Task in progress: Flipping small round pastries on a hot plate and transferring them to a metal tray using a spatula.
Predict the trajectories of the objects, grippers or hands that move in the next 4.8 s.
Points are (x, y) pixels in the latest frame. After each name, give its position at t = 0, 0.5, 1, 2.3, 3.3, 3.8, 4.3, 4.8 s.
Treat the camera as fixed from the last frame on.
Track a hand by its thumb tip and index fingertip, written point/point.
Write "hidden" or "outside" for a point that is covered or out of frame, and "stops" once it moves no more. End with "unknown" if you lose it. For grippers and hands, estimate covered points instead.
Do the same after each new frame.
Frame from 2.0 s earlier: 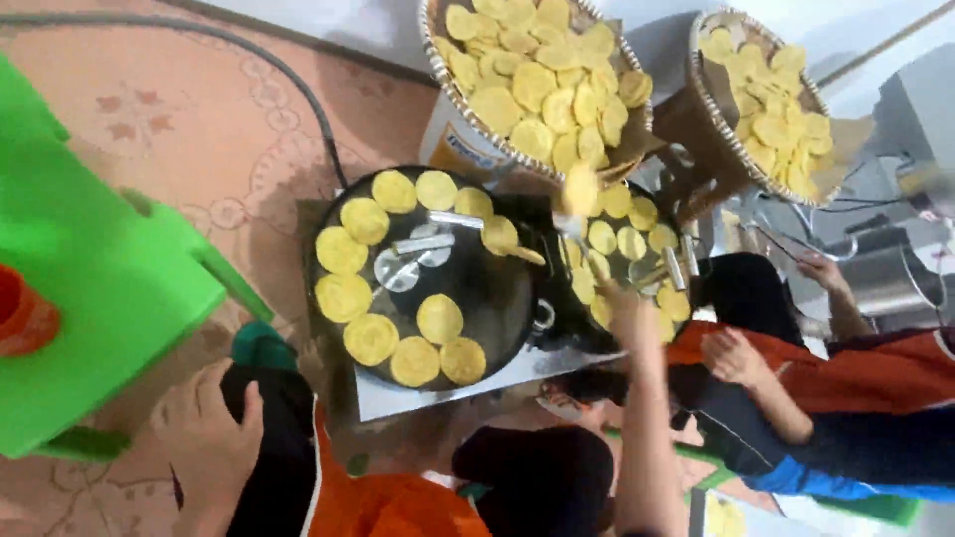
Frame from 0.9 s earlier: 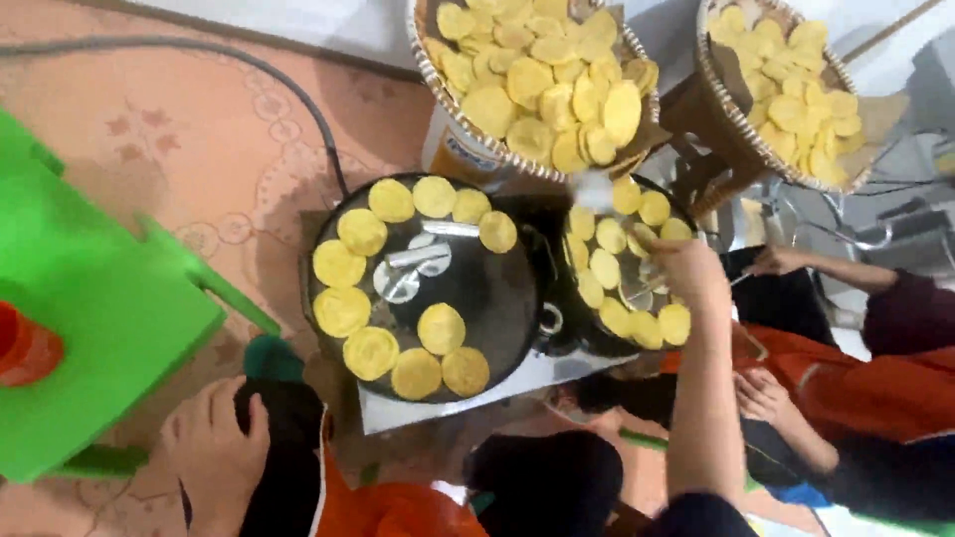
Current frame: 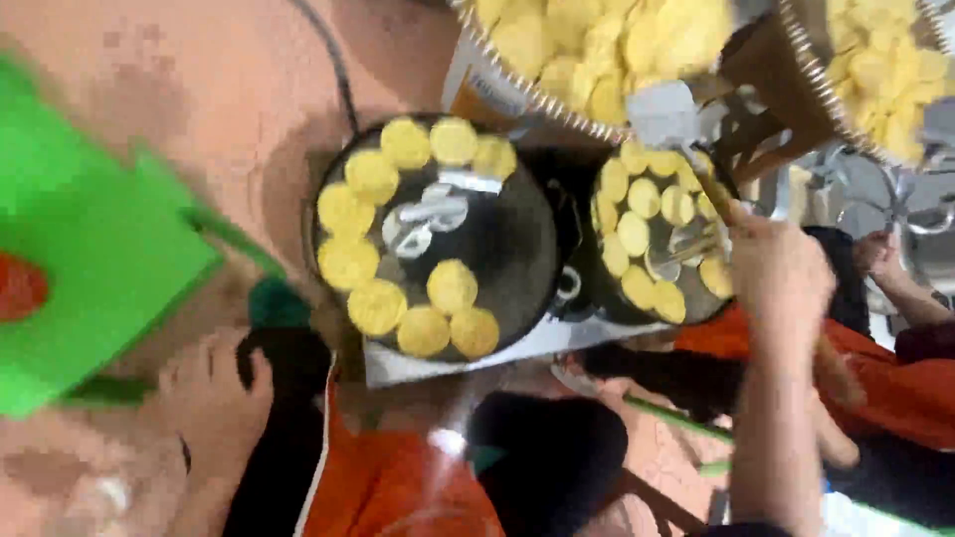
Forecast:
metal spatula with wooden handle: (731, 212) (602, 351) (543, 350) (588, 284) (438, 333) (566, 349) (468, 346) (485, 361)
round yellow pastry: (475, 331) (517, 289) (521, 260) hidden hidden hidden hidden hidden
round yellow pastry: (348, 261) (348, 261) (348, 261) (348, 261) (343, 258) outside hidden hidden
round yellow pastry: (452, 285) (452, 285) (452, 285) (452, 285) (452, 285) (452, 285) (369, 286) (348, 280)
left hand: (247, 348)/(241, 331) (235, 360)/(232, 343) (235, 361)/(233, 345) (269, 354)/(265, 341) (268, 349)/(263, 337) (260, 350)/(256, 338) (269, 351)/(265, 338) (261, 360)/(258, 342)
right hand: (708, 210)/(726, 255) (610, 370)/(588, 345) (548, 355)/(546, 341) (625, 311)/(625, 323) (441, 340)/(422, 317) (584, 372)/(575, 341) (481, 361)/(463, 334) (497, 387)/(491, 361)

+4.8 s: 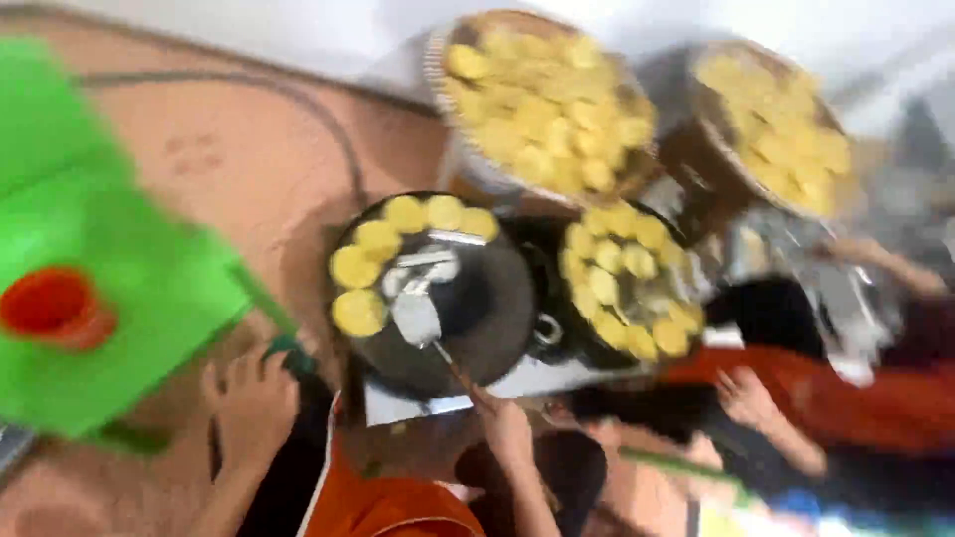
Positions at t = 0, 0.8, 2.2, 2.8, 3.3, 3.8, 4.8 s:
metal spatula with wooden handle: (472, 389) outside outside outside outside outside outside
left hand: (285, 375)/(284, 359) outside outside outside outside outside outside
right hand: (481, 410)/(477, 391) outside outside outside outside outside outside

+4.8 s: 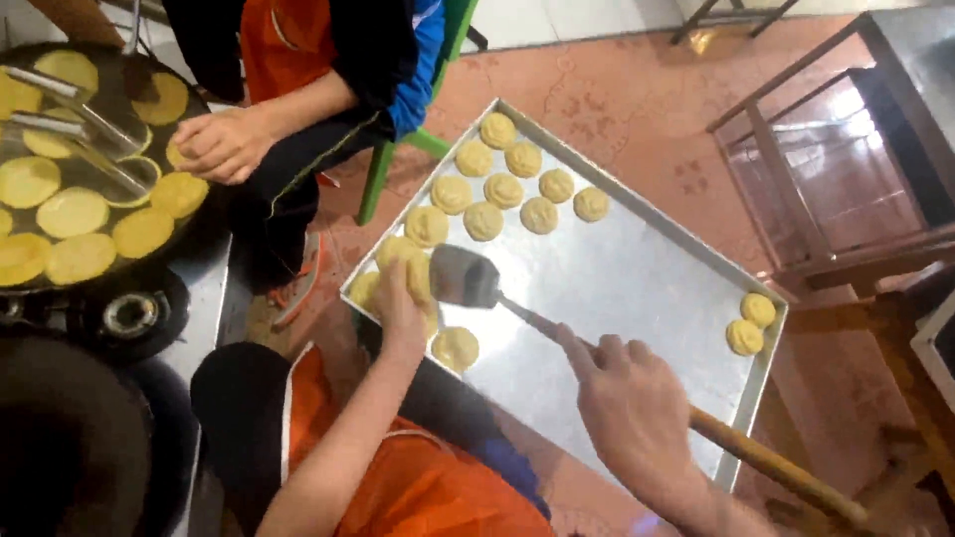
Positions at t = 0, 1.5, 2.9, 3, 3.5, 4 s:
small yellow dough round: hidden (303, 378) (30, 427) (30, 427) (30, 427) hidden
small yellow dough round: (418, 283) (333, 421) (97, 512) (99, 530) outside outside
left hand: (403, 259)/(408, 250) (232, 523)/(189, 511) outside outside outside outside
right hand: (607, 369)/(569, 327) (315, 419)/(290, 434) (41, 526)/(54, 526) (19, 528)/outside outside outside

